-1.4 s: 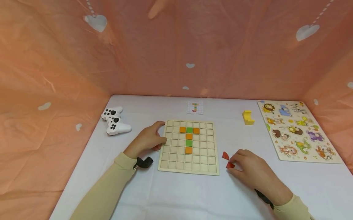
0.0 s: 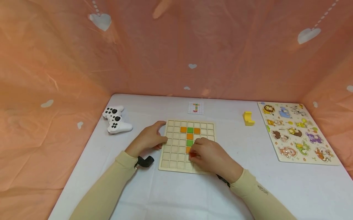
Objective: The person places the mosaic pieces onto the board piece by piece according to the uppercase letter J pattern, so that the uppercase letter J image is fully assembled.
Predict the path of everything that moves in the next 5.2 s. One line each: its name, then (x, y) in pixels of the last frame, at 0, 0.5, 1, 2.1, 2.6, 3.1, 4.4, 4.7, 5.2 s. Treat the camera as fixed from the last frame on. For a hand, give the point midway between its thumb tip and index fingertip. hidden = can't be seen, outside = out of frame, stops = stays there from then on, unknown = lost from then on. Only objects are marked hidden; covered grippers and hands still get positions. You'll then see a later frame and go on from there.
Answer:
red quarter-circle mosaic piece: (226, 156) (226, 156) (226, 156) hidden (225, 155) (224, 151) (202, 146) (189, 149) (182, 155)
right hand: (190, 158) (187, 158) (188, 159) (202, 155) (225, 164) (226, 157) (201, 149) (189, 153) (181, 157)

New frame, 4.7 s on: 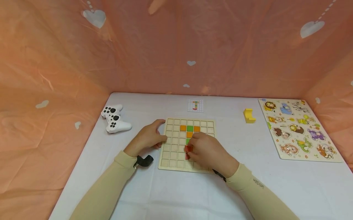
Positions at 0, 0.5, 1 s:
red quarter-circle mosaic piece: (189, 149) (181, 154) (181, 154)
right hand: (188, 152) (181, 156) (181, 157)

